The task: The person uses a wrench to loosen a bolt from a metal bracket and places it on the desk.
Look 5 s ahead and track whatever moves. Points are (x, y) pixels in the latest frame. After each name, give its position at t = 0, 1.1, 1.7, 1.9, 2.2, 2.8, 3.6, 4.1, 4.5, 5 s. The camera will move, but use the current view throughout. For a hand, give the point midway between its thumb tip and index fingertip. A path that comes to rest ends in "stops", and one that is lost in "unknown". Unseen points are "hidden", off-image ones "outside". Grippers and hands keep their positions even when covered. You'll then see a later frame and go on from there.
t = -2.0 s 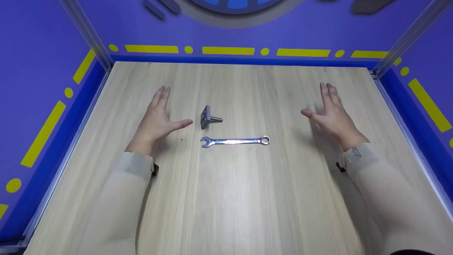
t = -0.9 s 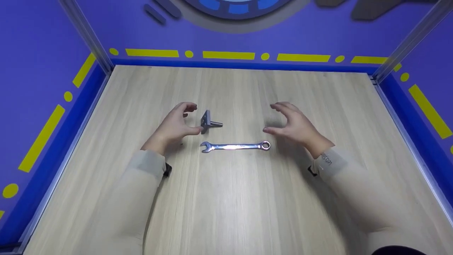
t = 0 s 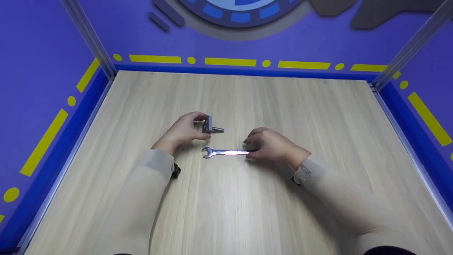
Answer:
square metal bracket with bolt: (209, 125) (210, 128) (211, 128) (214, 128) (216, 131) (219, 132) (221, 111) (224, 116) (234, 141) (233, 135)
silver combination wrench: (235, 152) (242, 147) (251, 134) (250, 132) (248, 132) (249, 134) (249, 117) (254, 117) (263, 130) (278, 118)
left hand: (212, 129) (213, 132) (218, 132) (220, 133) (222, 135) (225, 136) (223, 111) (228, 115) (239, 137) (237, 135)
right hand: (249, 154) (256, 152) (265, 141) (265, 139) (264, 139) (263, 141) (264, 126) (268, 124) (273, 133) (289, 122)

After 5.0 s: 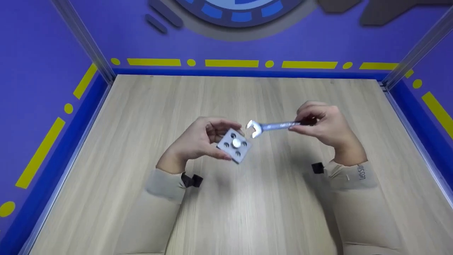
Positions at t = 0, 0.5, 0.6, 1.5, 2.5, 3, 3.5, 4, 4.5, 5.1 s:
square metal bracket with bolt: (234, 145) (222, 112) (221, 112) (227, 114) (239, 135) (228, 115) (230, 116) (235, 132) (240, 160) (233, 126)
silver combination wrench: (282, 125) (261, 115) (257, 116) (257, 119) (277, 127) (273, 115) (263, 120) (268, 128) (271, 143) (278, 116)
left hand: (239, 145) (226, 113) (226, 112) (229, 117) (242, 136) (230, 119) (232, 119) (238, 133) (242, 160) (235, 131)
right hand: (294, 129) (277, 125) (274, 127) (274, 131) (291, 132) (286, 124) (277, 129) (280, 135) (285, 143) (291, 125)

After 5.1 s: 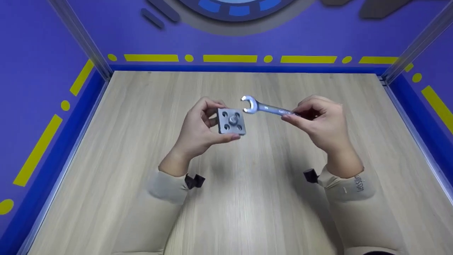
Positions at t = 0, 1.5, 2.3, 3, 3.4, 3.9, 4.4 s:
square metal bracket with bolt: (231, 122) (230, 118) (235, 153) (230, 121) (224, 113) (221, 111) (225, 113)
silver combination wrench: (277, 111) (261, 120) (268, 138) (276, 108) (260, 117) (254, 118) (257, 119)
left hand: (234, 126) (231, 121) (239, 154) (232, 124) (227, 116) stops
right hand: (290, 120) (275, 130) (281, 140) (288, 119) (274, 126) (268, 128) (270, 130)

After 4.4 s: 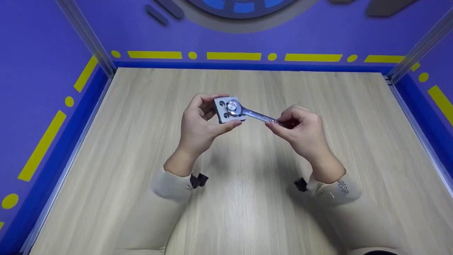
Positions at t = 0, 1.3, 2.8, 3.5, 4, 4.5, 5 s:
square metal bracket with bolt: (229, 110) (237, 149) (227, 111) (232, 114) (235, 145) (234, 155) (236, 127)
silver combination wrench: (261, 118) (277, 129) (261, 116) (263, 119) (266, 135) (269, 139) (282, 115)
left hand: (232, 114) (242, 148) (232, 115) (235, 119) (238, 147) (238, 156) (237, 133)
right hand: (274, 128) (290, 132) (273, 126) (277, 129) (278, 139) (281, 141) (294, 123)

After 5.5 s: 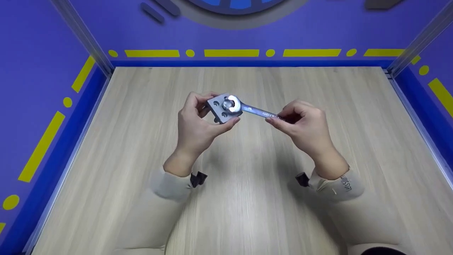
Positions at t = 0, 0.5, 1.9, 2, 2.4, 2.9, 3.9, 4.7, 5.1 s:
square metal bracket with bolt: (224, 108) (226, 109) (236, 127) (234, 119) (226, 109) (222, 107) (236, 151) (233, 141) (225, 112)
silver combination wrench: (262, 113) (260, 114) (279, 114) (276, 109) (262, 111) (256, 114) (268, 137) (275, 122) (267, 112)
left hand: (228, 114) (229, 115) (237, 132) (235, 124) (230, 115) (228, 111) (239, 154) (236, 144) (230, 117)
right hand: (276, 123) (275, 125) (291, 121) (289, 118) (276, 122) (271, 125) (281, 140) (290, 127) (281, 122)

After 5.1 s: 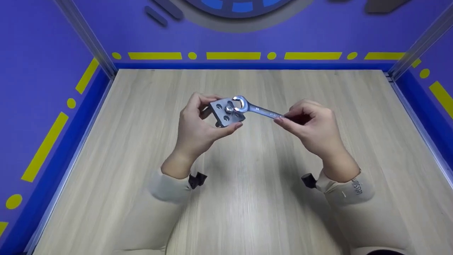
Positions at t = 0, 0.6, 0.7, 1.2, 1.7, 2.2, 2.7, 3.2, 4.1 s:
square metal bracket with bolt: (227, 113) (224, 110) (226, 111) (231, 120) (225, 143) (227, 139) (223, 107) stops
silver combination wrench: (268, 113) (259, 116) (259, 117) (263, 121) (261, 134) (268, 127) (266, 111) (256, 114) (255, 115)
left hand: (232, 118) (230, 114) (231, 115) (233, 126) (227, 142) (230, 137) (228, 114) stops
right hand: (282, 124) (275, 127) (275, 128) (279, 130) (277, 138) (284, 131) (281, 123) (273, 127) (272, 127)

